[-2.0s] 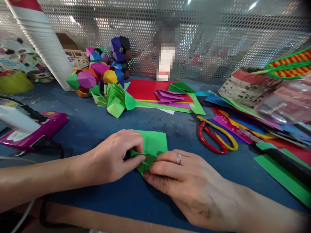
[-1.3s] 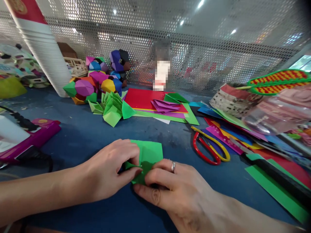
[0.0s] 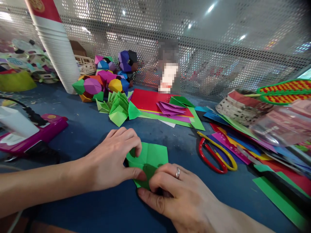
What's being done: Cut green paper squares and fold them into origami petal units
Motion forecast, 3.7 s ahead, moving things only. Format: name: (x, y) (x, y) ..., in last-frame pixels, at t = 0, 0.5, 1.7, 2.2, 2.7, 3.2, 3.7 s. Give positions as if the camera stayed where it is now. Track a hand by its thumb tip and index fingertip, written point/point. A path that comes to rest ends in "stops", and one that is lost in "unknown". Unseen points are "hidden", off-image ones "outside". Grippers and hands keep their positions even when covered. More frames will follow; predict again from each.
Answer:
left hand: (143, 171)/(135, 156) (137, 157)/(129, 138) (137, 172)/(148, 165) (139, 174)/(140, 167) (141, 168)/(137, 170) (141, 166)/(136, 170) (139, 166)/(136, 171)
right hand: (147, 194)/(141, 194) (146, 193)/(144, 195) (166, 183)/(150, 187) (160, 196)/(144, 196) (158, 205)/(146, 202) (163, 199)/(142, 194) (150, 198)/(141, 200)

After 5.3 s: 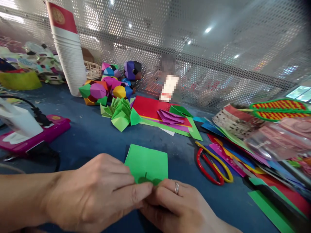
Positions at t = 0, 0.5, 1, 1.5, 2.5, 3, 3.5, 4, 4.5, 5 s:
folded green paper square: (147, 168) (148, 174) (148, 176) (146, 175) (145, 176) (144, 175) (147, 173) (139, 175) (141, 172) (142, 174)
scissors with red and yellow handles: (209, 159) (209, 159) (209, 159) (212, 161) (164, 185) (176, 176) (191, 200) (176, 211) (171, 210) (174, 219)
left hand: (135, 196)/(151, 193) (127, 167)/(151, 185) (130, 169)/(150, 187) (135, 174)/(147, 186) (135, 173)/(149, 196) (135, 175)/(147, 194) (135, 174)/(148, 166) (134, 174)/(143, 164) (134, 167)/(139, 164) (146, 181)/(156, 145)
right hand: (145, 195)/(152, 211) (163, 201)/(145, 194) (199, 160)/(204, 146) (205, 167)/(204, 156) (164, 154)/(167, 154) (173, 151)/(174, 151) (187, 161)/(191, 156) (180, 167)/(185, 160) (175, 169)/(180, 161) (178, 173)/(181, 165)

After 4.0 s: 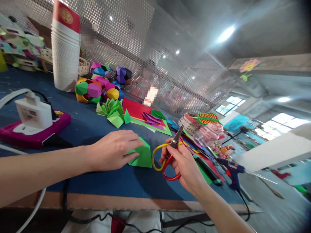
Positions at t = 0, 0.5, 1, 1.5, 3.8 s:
folded green paper square: (141, 154) (141, 153) (139, 156) (133, 159) (133, 163)
scissors with red and yellow handles: (170, 155) (168, 155) (169, 157) (172, 159) (176, 149)
left hand: (139, 153)/(142, 148) (137, 150)/(138, 149) (144, 159)/(147, 138) (136, 165)/(136, 141) (135, 180)/(129, 172)

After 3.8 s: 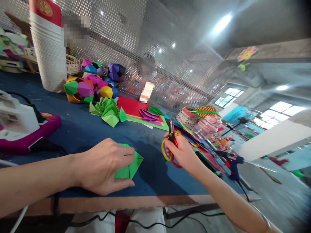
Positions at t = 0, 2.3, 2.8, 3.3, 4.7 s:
folded green paper square: (129, 162) (127, 155) (128, 157) (137, 144) (145, 151)
left hand: (131, 179)/(125, 171) (124, 139)/(134, 139) (130, 148)/(136, 140) (136, 131)/(135, 136) (133, 166)/(141, 168)

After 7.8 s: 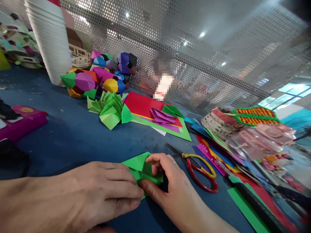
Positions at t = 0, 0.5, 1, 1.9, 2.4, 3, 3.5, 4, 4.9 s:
folded green paper square: (141, 172) (143, 175) (140, 173) (146, 178) (141, 180) (136, 180) hidden hidden (147, 182)
scissors with red and yellow handles: (194, 166) (194, 166) (194, 166) (194, 166) (197, 172) (157, 188) (180, 171) (202, 150) (204, 167)
right hand: (146, 181)/(146, 168) (151, 178)/(148, 159) (167, 188)/(147, 161) (186, 166)/(185, 155) (193, 152)/(184, 149) (145, 164)/(146, 165) (171, 150)/(168, 154) (190, 147)/(194, 151) (168, 173)/(159, 175)

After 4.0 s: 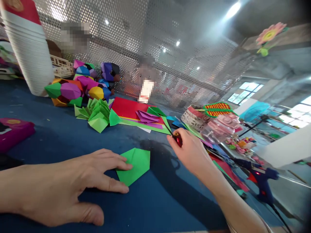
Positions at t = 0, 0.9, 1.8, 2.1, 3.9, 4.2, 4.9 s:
folded green paper square: hidden (135, 167) (128, 170) (128, 171) (131, 168) (131, 170) (132, 172)
scissors with red and yellow handles: (177, 138) (181, 152) stops
right hand: (168, 137)/(172, 140) (151, 158)/(144, 161) (135, 176)/(138, 182) (135, 173)/(141, 180) (135, 177)/(137, 168) (137, 177)/(140, 161) (146, 158)/(142, 161)

